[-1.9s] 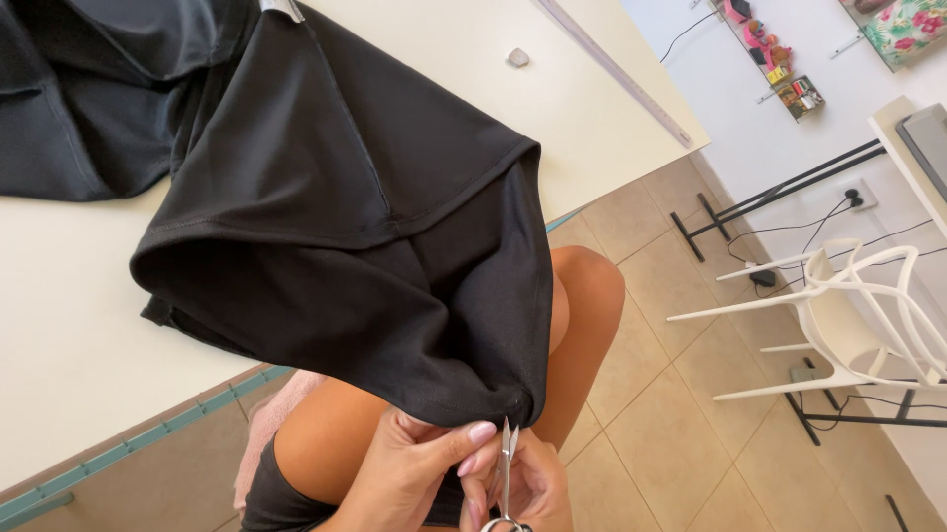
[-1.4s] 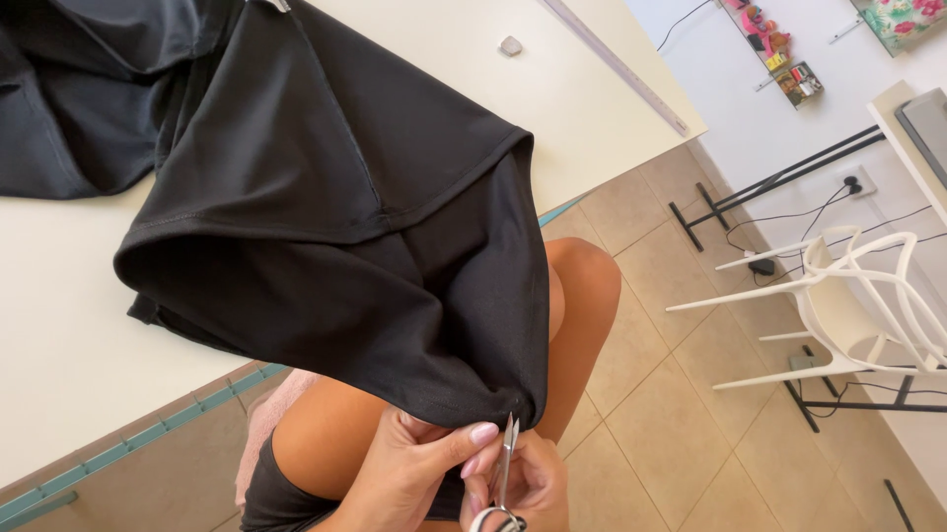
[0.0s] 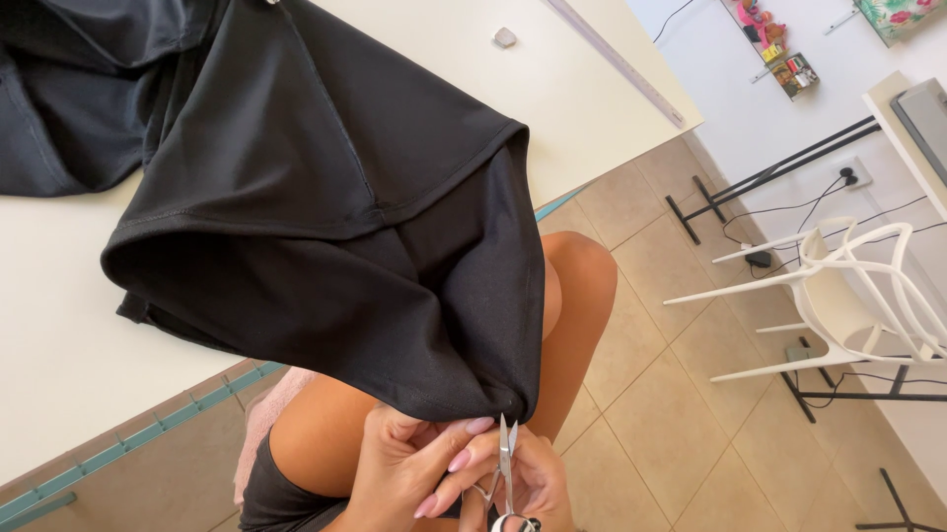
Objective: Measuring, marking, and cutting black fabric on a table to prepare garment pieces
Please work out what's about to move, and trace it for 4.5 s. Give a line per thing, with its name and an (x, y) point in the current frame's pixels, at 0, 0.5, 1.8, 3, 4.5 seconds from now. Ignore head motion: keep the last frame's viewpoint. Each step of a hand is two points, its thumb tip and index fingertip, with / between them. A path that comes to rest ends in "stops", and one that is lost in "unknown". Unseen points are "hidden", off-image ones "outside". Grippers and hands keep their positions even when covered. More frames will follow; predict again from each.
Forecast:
left hand: (488, 421)/(445, 465) (488, 425)/(483, 446) (491, 434)/(467, 470) (492, 431)/(454, 473) (496, 433)/(469, 473)
right hand: (517, 527)/(461, 467) (521, 525)/(465, 470) outside/(460, 486) outside/(463, 479) outside/(464, 488)

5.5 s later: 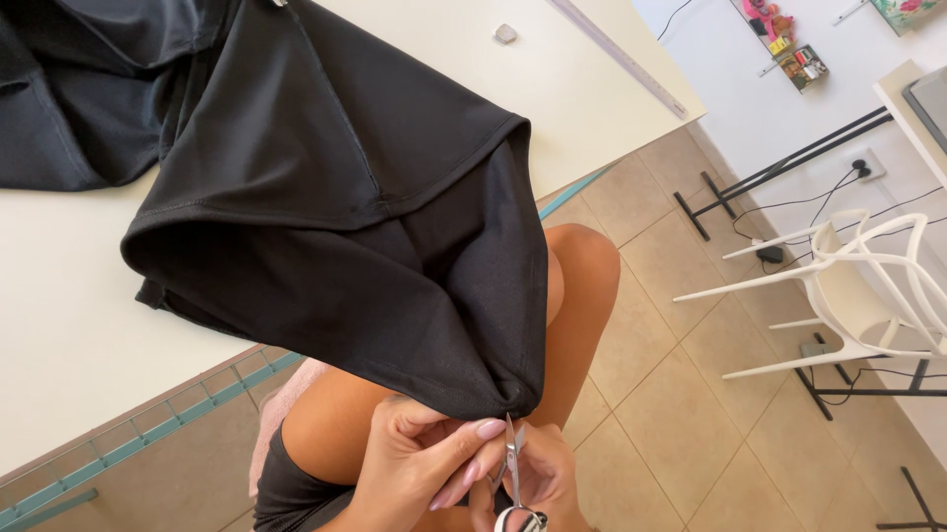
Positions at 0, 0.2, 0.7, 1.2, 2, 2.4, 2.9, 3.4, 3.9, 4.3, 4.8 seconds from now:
black fabric garment: (324, 192) (326, 191) (323, 191) (316, 200) (363, 205) (365, 207) (364, 207) (363, 208) (368, 212) stops
small silver scissors: (513, 470) (515, 469) (585, 462) (581, 411) (611, 392) (619, 409) (646, 400) (626, 407) (632, 395) (630, 400) (619, 399)
left hand: (502, 420)/(470, 473) (501, 421)/(481, 467) (500, 425)/(503, 420) (481, 406)/(468, 355) (543, 384)/(561, 371) (531, 401)/(539, 365) (522, 403)/(532, 383) (533, 405)/(534, 399) (529, 411)/(523, 399) (532, 413)/(525, 408) (531, 405)/(533, 396)
right hand: (518, 526)/(473, 478) (521, 524)/(476, 479) (580, 487)/(554, 450) (527, 401)/(547, 362) (543, 387)/(576, 321) (573, 398)/(573, 345) (595, 379)/(616, 364) (570, 385)/(587, 374) (582, 367)/(602, 373) (575, 381)/(602, 378) (564, 378)/(589, 381)

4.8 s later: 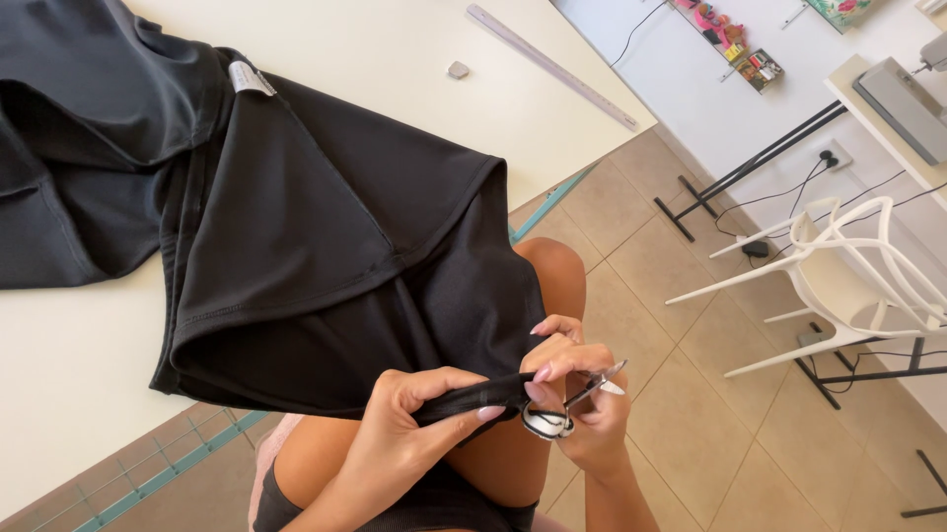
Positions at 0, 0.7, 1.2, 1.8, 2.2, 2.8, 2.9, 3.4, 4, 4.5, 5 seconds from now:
small silver scissors: (579, 396) (548, 440) (550, 422) (542, 484) (515, 472) (512, 470) (513, 470) (505, 462) (511, 468) (513, 459) (545, 433)
left hand: (499, 411)/(501, 403) (496, 400)/(502, 395) (491, 397)/(495, 389) (487, 405)/(490, 400) (485, 410)/(492, 414) (483, 409)/(490, 415) (484, 409)/(490, 415) (486, 412)/(492, 417) (488, 410)/(490, 410) (490, 412)/(495, 415) (463, 399)/(474, 404)
right hand: (528, 382)/(549, 381) (511, 403)/(522, 405) (513, 384)/(562, 420) (555, 522)/(477, 520) (536, 524)/(445, 507) (530, 526)/(443, 500) (530, 524)/(446, 498) (503, 521)/(462, 495) (516, 523)/(474, 520) (514, 516)/(474, 512) (497, 417)/(501, 391)

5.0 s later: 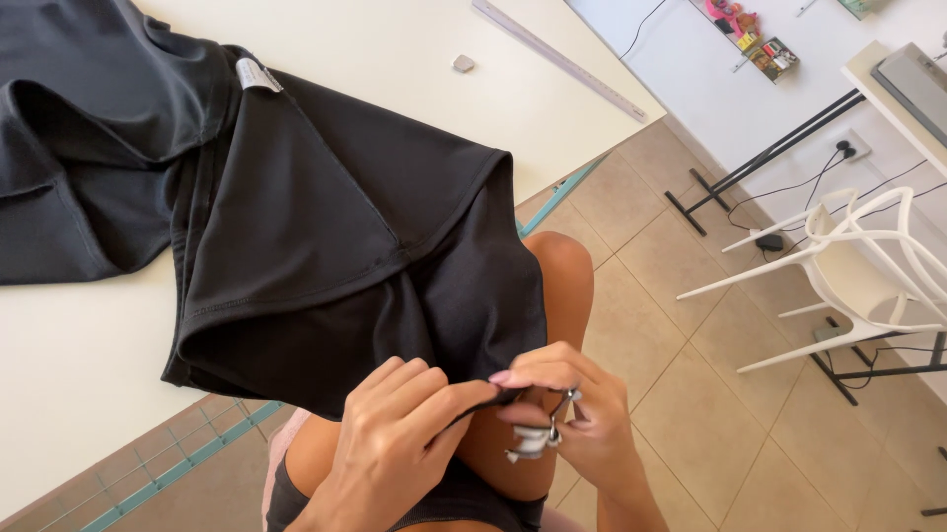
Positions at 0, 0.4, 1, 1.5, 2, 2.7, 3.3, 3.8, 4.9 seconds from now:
small silver scissors: (553, 423) (592, 429) (581, 429) (551, 488) (542, 474) (540, 466) stops
left hand: (471, 388)/(482, 394) (521, 493)/(504, 508) (523, 422)/(528, 395) (513, 426)/(519, 426) (503, 422)/(488, 451) (511, 422)/(487, 459) (501, 422)/(497, 435) (503, 422)/(498, 441) (498, 424)/(509, 428)
right hand: (505, 406)/(509, 381) (566, 377)/(558, 397) (564, 394)/(561, 394) (581, 528)/(523, 472) (544, 521)/(486, 469) (542, 514)/(486, 469) (538, 516)/(493, 485) stops

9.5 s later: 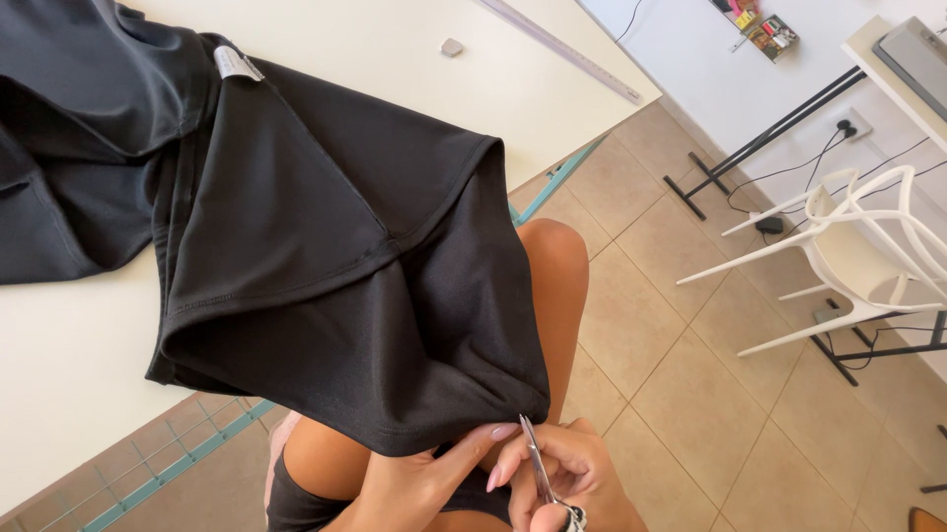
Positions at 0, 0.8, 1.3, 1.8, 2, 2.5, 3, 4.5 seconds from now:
left hand: (502, 429)/(515, 429) (495, 429)/(504, 435) (493, 428)/(503, 441) (492, 426)/(498, 430) (495, 426)/(501, 436) (497, 427)/(502, 446) (497, 427)/(500, 405) (499, 436)/(493, 437)
right hand: (549, 523)/(501, 491) (536, 524)/(490, 492) (535, 523)/(490, 489) (519, 522)/(488, 491) (533, 525)/(487, 492) (535, 525)/(491, 486) (526, 520)/(505, 479) (520, 513)/(504, 478)

